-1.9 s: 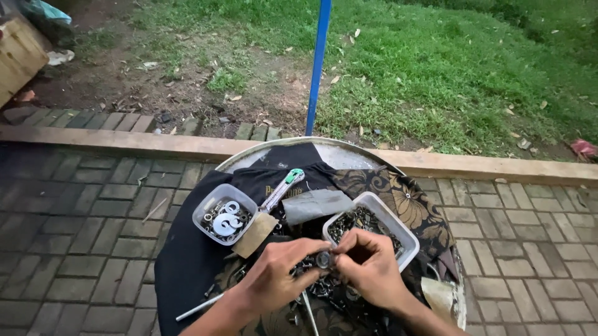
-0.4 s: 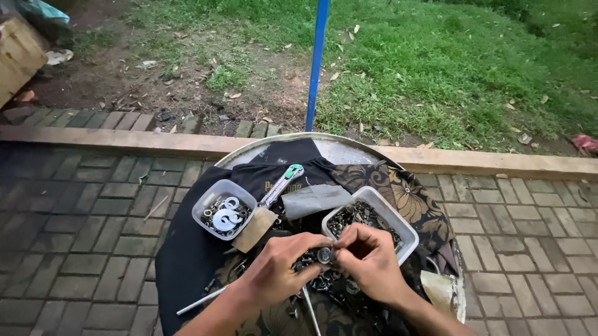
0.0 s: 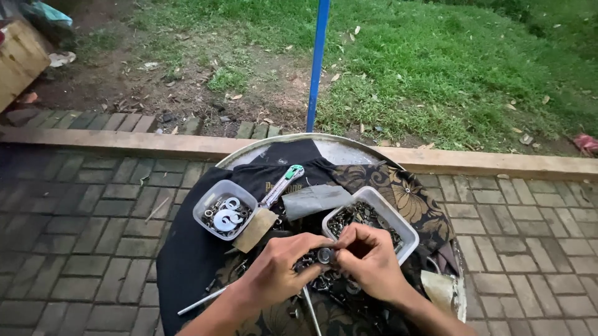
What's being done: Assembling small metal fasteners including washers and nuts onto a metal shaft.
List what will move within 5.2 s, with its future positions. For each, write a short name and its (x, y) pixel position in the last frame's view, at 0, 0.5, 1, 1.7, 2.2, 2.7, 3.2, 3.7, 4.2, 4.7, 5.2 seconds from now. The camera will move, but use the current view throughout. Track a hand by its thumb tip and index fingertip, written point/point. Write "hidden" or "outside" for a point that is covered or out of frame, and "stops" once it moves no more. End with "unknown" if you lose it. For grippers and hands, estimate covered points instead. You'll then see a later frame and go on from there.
small metal shaft with washer and nut: (324, 255) (323, 255) (322, 254) (322, 253) (320, 250) (322, 245) (319, 245) (318, 244) (318, 248) (317, 248) (321, 251)
left hand: (324, 264)/(331, 241) (323, 267)/(329, 241) (324, 264)/(329, 239) (321, 265)/(330, 240) (320, 262)/(330, 239) (318, 259)/(327, 230) (318, 256)/(328, 231) (318, 256)/(327, 227) (312, 248)/(329, 233) (316, 254)/(327, 237) (317, 257)/(333, 235)
right hand: (335, 251)/(341, 253) (334, 252)/(340, 256) (336, 256)/(338, 257) (337, 254)/(338, 255) (333, 257)/(333, 257) (331, 245)/(335, 248) (330, 242)/(334, 243) (328, 240)/(330, 239) (328, 245)/(326, 241) (329, 247)/(326, 244) (330, 246)/(333, 246)

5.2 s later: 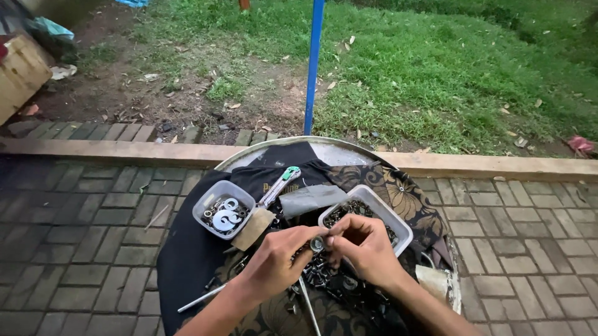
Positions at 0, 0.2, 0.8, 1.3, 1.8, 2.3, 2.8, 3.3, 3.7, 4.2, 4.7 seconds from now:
right hand: (326, 239)/(329, 240) (328, 237)/(333, 239) (328, 244)/(329, 246) (337, 230)/(339, 228) (328, 239)/(330, 240) (328, 241)/(332, 241) (326, 249)/(326, 248) (328, 240)/(329, 239) (327, 242)/(329, 242) (330, 245)/(332, 247) (332, 239)/(333, 242)

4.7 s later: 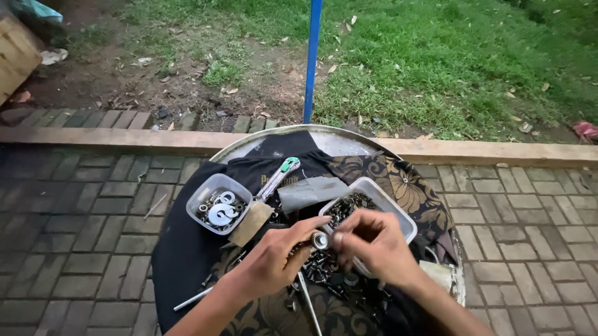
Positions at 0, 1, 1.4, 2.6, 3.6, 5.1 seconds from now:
left hand: (313, 249)/(328, 217) (317, 246)/(305, 242) (317, 248)/(314, 239) (318, 245)/(333, 224) (313, 253)/(333, 223) (315, 260)/(341, 235)
right hand: (333, 238)/(334, 241) (324, 248)/(329, 248) (329, 246)/(335, 247) (330, 246)/(339, 246) (333, 249)/(338, 250) (335, 247)/(340, 250)

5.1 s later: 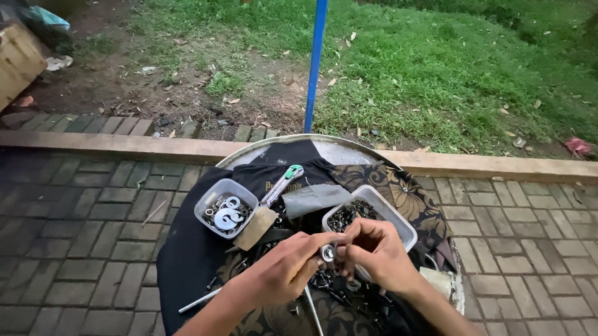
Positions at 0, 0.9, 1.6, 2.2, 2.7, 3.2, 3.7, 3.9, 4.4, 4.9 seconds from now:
left hand: (320, 261)/(345, 237) (322, 266)/(347, 240) (324, 268)/(351, 239) (321, 271)/(350, 240) (320, 265)/(344, 234) (318, 264)/(342, 233) (317, 265)/(341, 230) stops

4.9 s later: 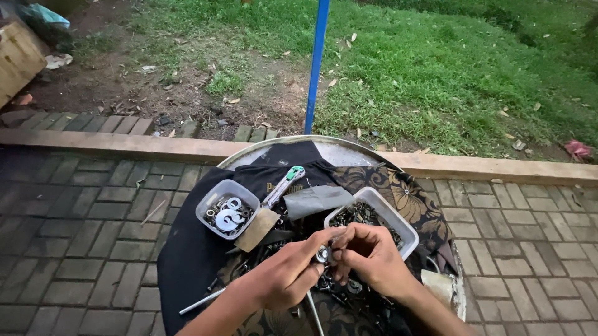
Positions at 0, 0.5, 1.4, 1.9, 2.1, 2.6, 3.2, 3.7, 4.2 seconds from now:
right hand: (335, 252)/(341, 256) (334, 253)/(339, 255) (336, 255)/(336, 260) (334, 259)/(337, 264) (333, 261)/(333, 267) (334, 262)/(336, 266) (335, 260)/(336, 267) (325, 261)/(332, 266) (326, 261)/(332, 266)

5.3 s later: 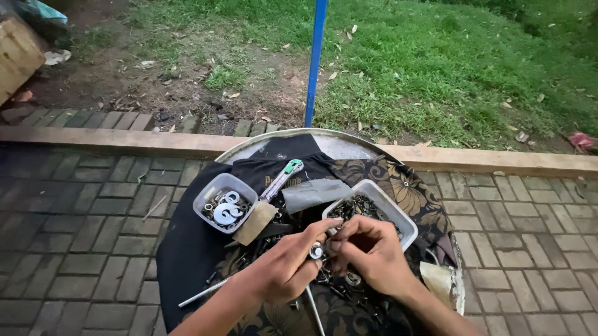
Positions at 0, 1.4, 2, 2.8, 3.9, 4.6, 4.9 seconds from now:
right hand: (333, 243)/(338, 246) (325, 259)/(333, 266) (330, 257)/(331, 263) (324, 258)/(328, 262) (334, 254)/(342, 256) (331, 255)/(335, 256) (330, 256)/(334, 254)

